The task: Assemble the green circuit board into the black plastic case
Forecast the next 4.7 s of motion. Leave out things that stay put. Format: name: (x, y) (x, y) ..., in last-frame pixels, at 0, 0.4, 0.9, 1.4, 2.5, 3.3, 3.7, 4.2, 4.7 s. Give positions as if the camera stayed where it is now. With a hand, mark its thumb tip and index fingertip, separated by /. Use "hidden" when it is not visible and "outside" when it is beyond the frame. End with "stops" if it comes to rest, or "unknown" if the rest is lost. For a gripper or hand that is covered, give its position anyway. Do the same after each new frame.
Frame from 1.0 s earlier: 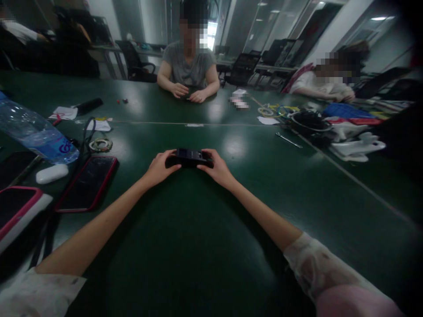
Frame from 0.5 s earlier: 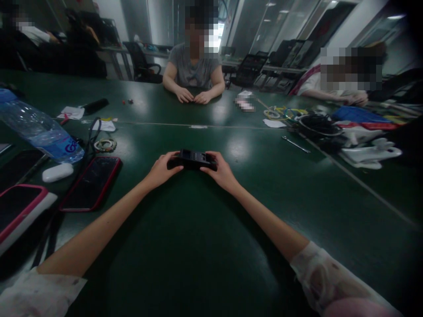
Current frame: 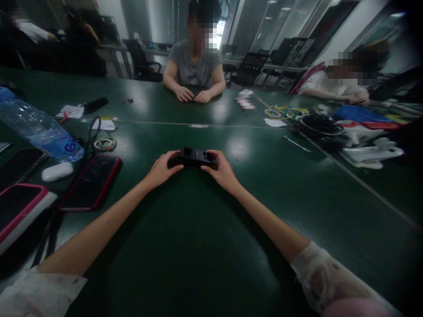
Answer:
black plastic case: (198, 158) (200, 156) (213, 145) (224, 151) (221, 153) (214, 144) (200, 154) (198, 155) (195, 160)
right hand: (203, 167)/(207, 152) (204, 165)/(210, 150) (215, 157)/(227, 145) (223, 158)/(234, 150) (221, 160)/(231, 152) (216, 157)/(227, 144) (207, 164)/(211, 145) (206, 164)/(207, 147) (202, 169)/(204, 150)

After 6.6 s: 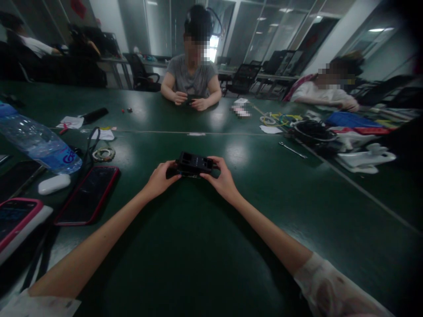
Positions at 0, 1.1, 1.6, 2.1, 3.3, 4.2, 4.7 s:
black plastic case: (196, 165) (220, 158) (218, 161) (219, 161) (196, 163) (193, 169) (194, 168)
right hand: (203, 174)/(208, 158) (219, 166)/(231, 159) (217, 169)/(229, 158) (217, 167)/(230, 156) (204, 173)/(207, 156) (200, 177)/(201, 160) (201, 178)/(203, 163)

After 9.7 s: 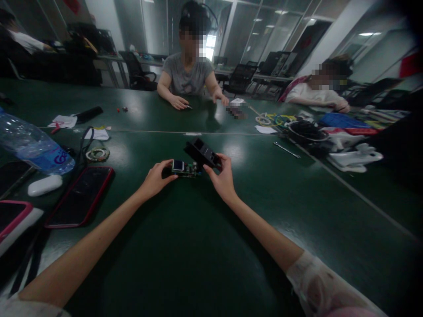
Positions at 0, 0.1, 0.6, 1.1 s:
black plastic case: (204, 154) (209, 152) (212, 160) (212, 161)
right hand: (206, 166)/(216, 155) (211, 164)/(222, 155) stops

